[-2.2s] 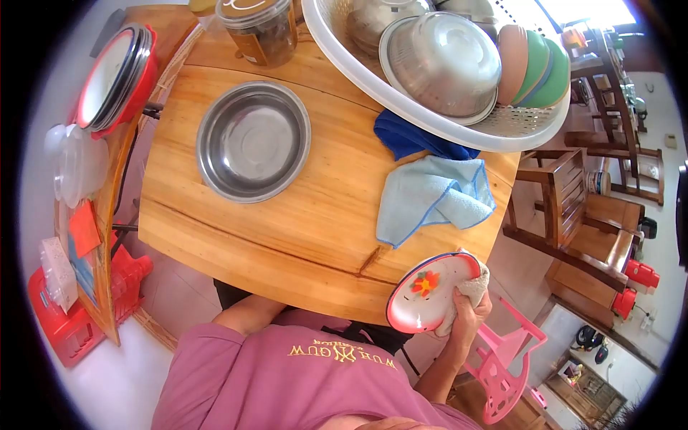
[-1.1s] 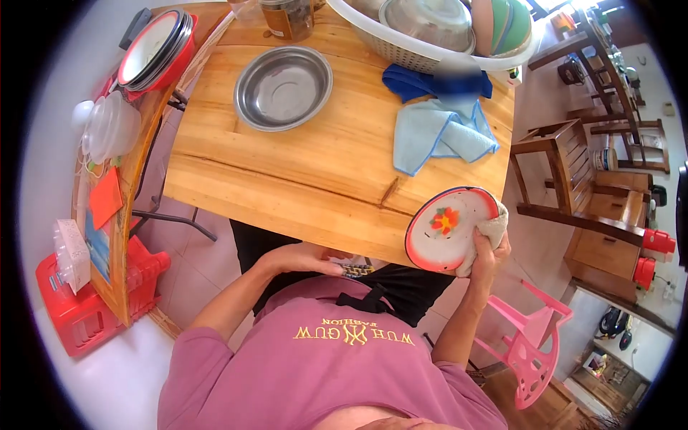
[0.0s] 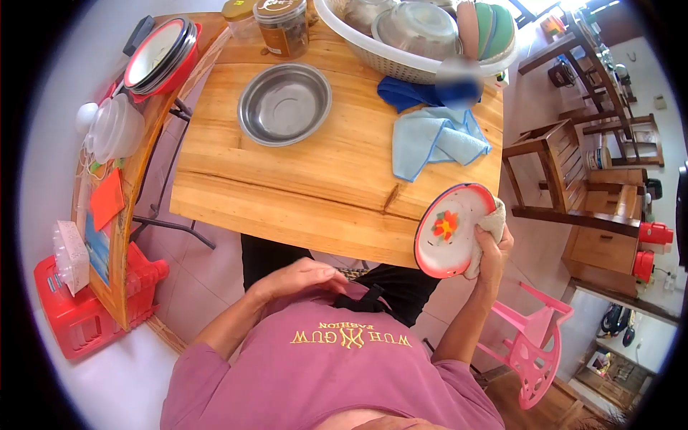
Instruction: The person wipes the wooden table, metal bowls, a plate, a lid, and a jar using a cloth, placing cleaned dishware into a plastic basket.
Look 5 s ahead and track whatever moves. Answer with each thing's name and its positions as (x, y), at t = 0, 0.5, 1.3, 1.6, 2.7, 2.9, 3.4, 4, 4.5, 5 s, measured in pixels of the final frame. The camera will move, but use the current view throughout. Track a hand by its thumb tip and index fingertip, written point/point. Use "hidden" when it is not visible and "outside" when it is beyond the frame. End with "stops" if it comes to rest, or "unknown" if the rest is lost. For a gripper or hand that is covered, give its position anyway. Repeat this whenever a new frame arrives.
red-rimmed enamel plate with flower: (454, 230) (367, 219) (361, 221) (364, 181) (356, 215) (359, 180) (375, 170) (367, 251) (360, 234) (335, 211)
beige cloth with pink trim: (490, 227) (422, 205) (405, 186) (420, 198) (417, 187) (420, 197) (409, 201) (418, 198) (412, 180) (417, 199)
left hand: (332, 268)/(344, 276) (348, 197)/(358, 181) (343, 194)/(364, 180) (329, 175)/(336, 148) (337, 200)/(353, 174) (327, 181)/(335, 150) (328, 208)/(316, 153) (337, 226)/(384, 204) (300, 220)/(358, 205) (252, 194)/(307, 177)
right hand: (479, 225)/(481, 212) (408, 216)/(419, 189) (397, 199)/(413, 181) (404, 188)/(410, 170) (394, 209)/(400, 185) (404, 183)/(405, 167) (393, 186)/(392, 167) (399, 221)/(405, 193) (389, 196)/(401, 171) (396, 211)/(399, 192)

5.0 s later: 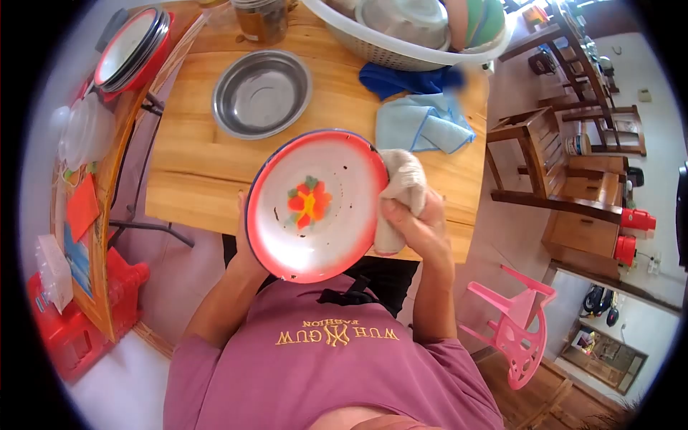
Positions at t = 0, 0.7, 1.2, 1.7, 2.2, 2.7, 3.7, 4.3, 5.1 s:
red-rimmed enamel plate with flower: (316, 205) (338, 181) (322, 178) (380, 22) (427, 4) (415, 25) (398, 17) stops
beige cloth with pink trim: (402, 189) (320, 199) (365, 251) (439, 178) (433, 174) stops
shallow stainless steel bowl: (261, 95) (261, 95) (261, 95) (261, 95) (261, 95) (261, 95) (261, 95) (261, 91) (277, 138)
left hand: (227, 191)/(285, 170) (282, 175)/(319, 152) (252, 171)/(302, 157) (425, 62)/outside (452, 16)/outside (429, 31)/outside (471, 68)/(476, 5) (280, 130)/(277, 105) (299, 169)/(291, 173)
right hand: (380, 203)/(383, 183) (330, 217)/(313, 170) (391, 275)/(350, 235) (448, 176)/(448, 165) (438, 174)/(439, 164) (436, 173)/(438, 162) (436, 174)/(440, 162) (435, 173)/(436, 162) (435, 187)/(443, 173)

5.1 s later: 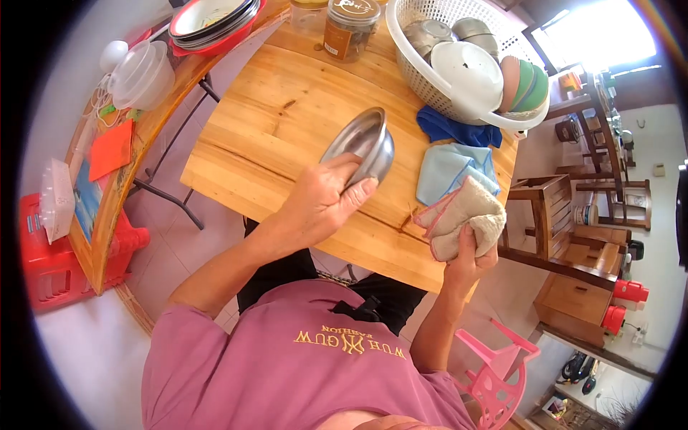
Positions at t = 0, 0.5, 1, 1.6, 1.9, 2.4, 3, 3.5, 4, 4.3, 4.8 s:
beige cloth with pink trim: (464, 217) (463, 208) (374, 195) (440, 229) (459, 193) (462, 207) (470, 212) (370, 235) (385, 231) (410, 213) (435, 215)
shallow stainless steel bowl: (360, 150) (400, 219) (435, 237) (400, 178) (398, 221) (398, 224) (371, 226) (368, 275) (370, 271) (378, 242) (414, 207)
left hand: (373, 182)/(358, 184) (423, 275)/(422, 260) (429, 300)/(433, 290) (409, 237)/(417, 218) (394, 275)/(396, 272) (397, 240)/(391, 166) (353, 201)/(370, 181) (371, 237)/(380, 231) (375, 237)/(382, 231) (385, 218)/(395, 199) (403, 225)/(407, 179)
right hand: (466, 226)/(473, 216) (446, 238)/(446, 181) (447, 231)/(425, 191) (430, 226)/(407, 199) (465, 218)/(454, 192) (447, 232)/(452, 199) (463, 234)/(471, 199) (371, 248)/(374, 203) (381, 245)/(392, 213) (393, 218)/(416, 199) (407, 204)/(421, 182)

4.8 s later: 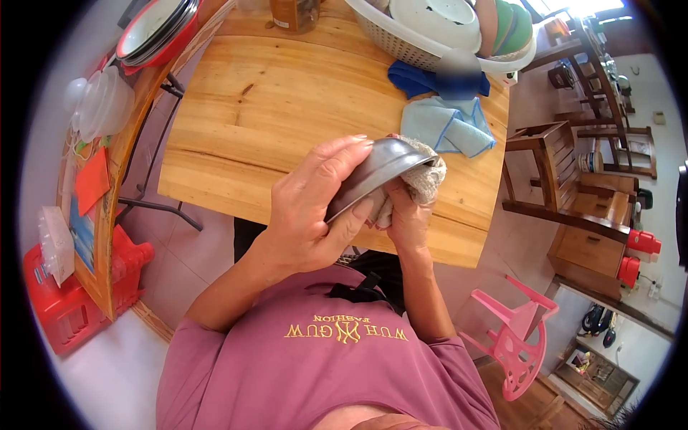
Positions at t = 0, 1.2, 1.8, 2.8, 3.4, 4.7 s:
beige cloth with pink trim: (419, 180) (400, 180) (393, 203) (381, 206) (430, 194) (426, 195)
shallow stainless steel bowl: (378, 177) (346, 206) (375, 191) (344, 201) (325, 181) (469, 11)
left hand: (371, 200)/(365, 145) (351, 222)/(357, 156) (348, 295)/(342, 157) (354, 272)/(318, 168) (332, 243)/(292, 131) (503, 16)/outside
right hand: (385, 171)/(398, 144) (373, 183)/(396, 154) (369, 193)/(369, 170) (357, 218)/(353, 196) (428, 194)/(435, 178) (421, 200)/(438, 178)

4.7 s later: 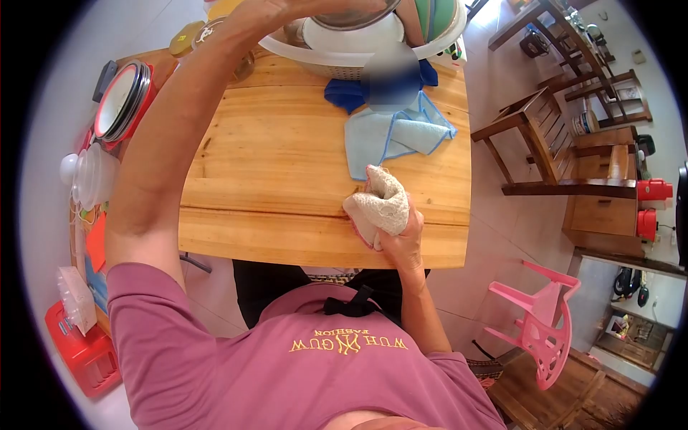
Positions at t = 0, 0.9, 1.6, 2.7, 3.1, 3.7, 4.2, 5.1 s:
beige cloth with pink trim: (377, 205) (378, 203) (384, 203) (375, 203) (378, 207) (261, 215) (265, 165) (267, 206)
shallow stainless steel bowl: (353, 11) (357, 23) (347, 24) stops
clear jar with brown lid label: (241, 64) (241, 64) (241, 64) (210, 62) (216, 155) (239, 188) (259, 213) (236, 177)
left hand: outside (387, 29)/outside (361, 195)/(360, 146) (232, 56)/(183, 45) (253, 177)/(203, 107) (292, 214)/(279, 155) (313, 243)/(277, 172) (271, 180)/(243, 148)
right hand: (374, 211)/(386, 185) (374, 210)/(385, 181) (374, 209)/(386, 184) (371, 208)/(383, 186) (370, 215)/(384, 190) (279, 231)/(257, 173) (267, 190)/(257, 156) (260, 227)/(270, 174)

